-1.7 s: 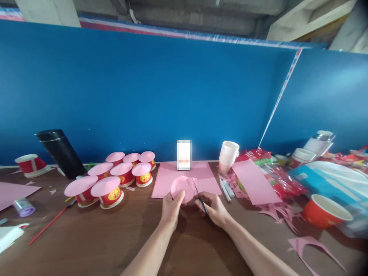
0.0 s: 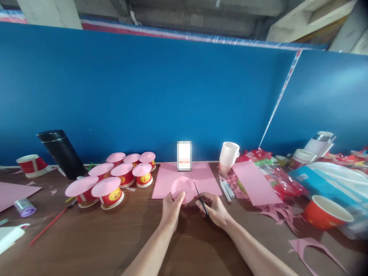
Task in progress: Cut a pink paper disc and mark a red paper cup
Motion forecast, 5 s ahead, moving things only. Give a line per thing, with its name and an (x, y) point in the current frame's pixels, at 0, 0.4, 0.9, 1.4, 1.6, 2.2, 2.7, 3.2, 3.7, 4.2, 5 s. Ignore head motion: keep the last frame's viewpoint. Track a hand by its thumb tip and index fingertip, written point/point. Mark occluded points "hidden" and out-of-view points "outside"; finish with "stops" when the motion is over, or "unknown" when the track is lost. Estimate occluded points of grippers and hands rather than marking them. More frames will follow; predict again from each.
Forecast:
pink paper disc: (183, 189) (183, 190) (182, 189) (183, 189) (183, 189) (182, 189) (182, 189) (180, 188) (180, 188) (180, 187) (177, 184)
black-handled scissors: (200, 199) (200, 198) (200, 199) (200, 198) (200, 199) (200, 199) (200, 199) (199, 200) (199, 200) (202, 200) (214, 188)
left hand: (184, 191)/(185, 194) (185, 191)/(184, 194) (183, 191)/(183, 192) (184, 191)/(184, 193) (184, 191)/(184, 194) (183, 190)/(184, 192) (183, 191)/(183, 191) (181, 189)/(182, 191) (180, 189)/(181, 190) (179, 189)/(179, 190) (177, 187)/(176, 188)
right hand: (197, 204)/(195, 200) (197, 203)/(195, 200) (197, 203)/(195, 202) (197, 203)/(195, 200) (197, 203)/(195, 200) (197, 203)/(195, 202) (197, 204)/(196, 203) (196, 205)/(195, 203) (196, 204)/(195, 204) (196, 204)/(196, 204) (210, 188)/(212, 184)

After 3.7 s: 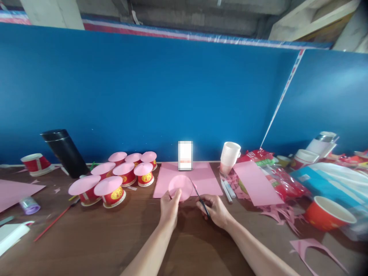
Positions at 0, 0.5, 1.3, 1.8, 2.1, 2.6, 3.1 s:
pink paper disc: (181, 188) (180, 186) (178, 184) (178, 187) (206, 224) (193, 193) (177, 184)
black-handled scissors: (200, 199) (202, 200) (215, 188) (200, 194) (189, 209) (192, 226) (189, 231)
left hand: (180, 188)/(182, 189) (179, 188)/(180, 190) (178, 187)/(177, 187) (179, 191)/(180, 191) (204, 221)/(211, 224) (190, 195)/(194, 195) (176, 187)/(176, 187)
right hand: (197, 204)/(195, 203) (197, 203)/(196, 203) (211, 187)/(213, 183) (201, 204)/(204, 197) (200, 216)/(198, 216) (198, 236)/(197, 230) (199, 204)/(197, 204)

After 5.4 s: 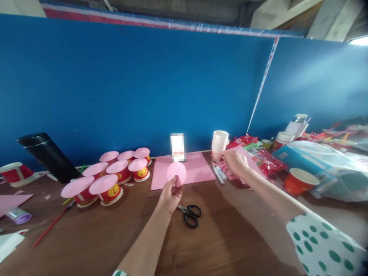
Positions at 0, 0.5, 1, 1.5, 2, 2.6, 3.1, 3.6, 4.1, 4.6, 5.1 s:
pink paper disc: (177, 173) (175, 174) (175, 175) (174, 175) (178, 177) (182, 179) (176, 177) stops
black-handled scissors: (187, 212) (184, 210) (207, 207) (201, 172) (198, 175) (198, 175) (194, 183) stops
left hand: (176, 178)/(174, 176) (176, 177)/(175, 176) (176, 177)/(174, 177) (175, 176)/(173, 176) (179, 176)/(179, 176) (186, 179)/(184, 177) (179, 177)/(177, 177) stops
right hand: (222, 159)/(222, 162) (189, 220)/(194, 212) (223, 205)/(212, 204) (200, 180)/(197, 171) (193, 179)/(194, 172) (193, 181)/(194, 173) (192, 187)/(188, 182) stops

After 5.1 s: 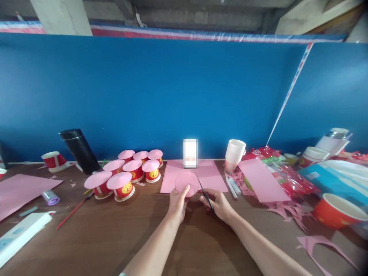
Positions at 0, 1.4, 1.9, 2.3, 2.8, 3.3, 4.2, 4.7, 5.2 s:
pink paper disc: (187, 184) (187, 183) (185, 183) (186, 183) (179, 180) (199, 190) (192, 185) stops
black-handled scissors: (204, 193) (206, 191) (206, 191) (205, 192) (208, 185) (208, 198) (200, 202) (202, 207) (201, 209)
left hand: (190, 184)/(187, 185) (190, 184)/(188, 184) (189, 184)/(186, 183) (190, 184)/(188, 183) (181, 182)/(179, 181) (198, 193)/(198, 190) (194, 188)/(194, 188) stops
right hand: (201, 196)/(198, 193) (203, 195)/(200, 190) (202, 196)/(200, 191) (201, 196)/(200, 191) (206, 194)/(211, 186) (207, 207)/(206, 183) (205, 209)/(203, 201) (208, 213)/(205, 206) (208, 221)/(202, 209)

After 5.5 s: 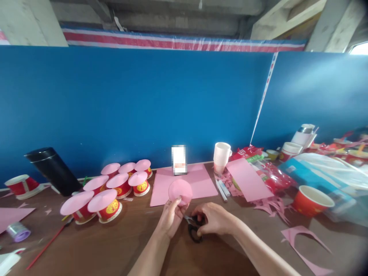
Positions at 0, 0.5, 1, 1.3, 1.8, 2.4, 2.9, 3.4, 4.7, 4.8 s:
pink paper disc: (180, 192) (169, 188) (170, 186) (172, 178) (174, 179) (180, 181) (182, 181) stops
black-handled scissors: (192, 222) (194, 210) (195, 201) (194, 198) (194, 204) (194, 202) stops
left hand: (182, 197)/(181, 197) (172, 193)/(170, 194) (170, 190)/(167, 193) (172, 185)/(170, 186) (173, 185)/(170, 185) (178, 186)/(175, 185) (182, 186)/(179, 185) stops
right hand: (199, 238)/(192, 219) (202, 214)/(198, 207) (196, 206)/(192, 197) (192, 207)/(193, 199) (191, 213)/(193, 208) (191, 211)/(191, 208) (192, 210)/(192, 208) stops

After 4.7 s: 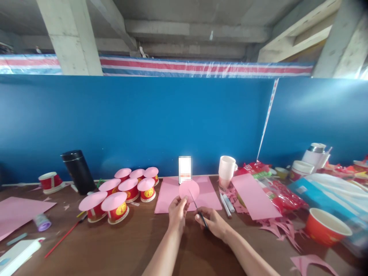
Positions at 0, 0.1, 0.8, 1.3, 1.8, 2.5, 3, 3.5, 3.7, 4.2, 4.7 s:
pink paper disc: (189, 191) (189, 191) (189, 191) (189, 191) (189, 191) (189, 192) (188, 192) (183, 189) (178, 190) stops
black-handled scissors: (198, 210) (198, 210) (198, 210) (199, 210) (198, 210) (198, 211) (198, 210) (197, 215) (195, 222) (197, 215) (199, 212)
left hand: (188, 196)/(185, 196) (188, 196)/(185, 196) (188, 196)/(186, 195) (187, 196)/(185, 196) (187, 196)/(185, 195) (188, 196)/(185, 196) (187, 196)/(184, 195) (181, 195)/(178, 194) (173, 193)/(171, 194) (176, 193)/(172, 194) (177, 194)/(175, 195)
right hand: (196, 217)/(196, 219) (196, 217)/(196, 219) (195, 217)/(197, 220) (195, 217)/(197, 220) (195, 217)/(197, 220) (195, 216)/(198, 220) (195, 217)/(196, 220) (194, 223)/(196, 217) (198, 236)/(199, 221) (195, 222)/(198, 221) (198, 222)/(201, 216)

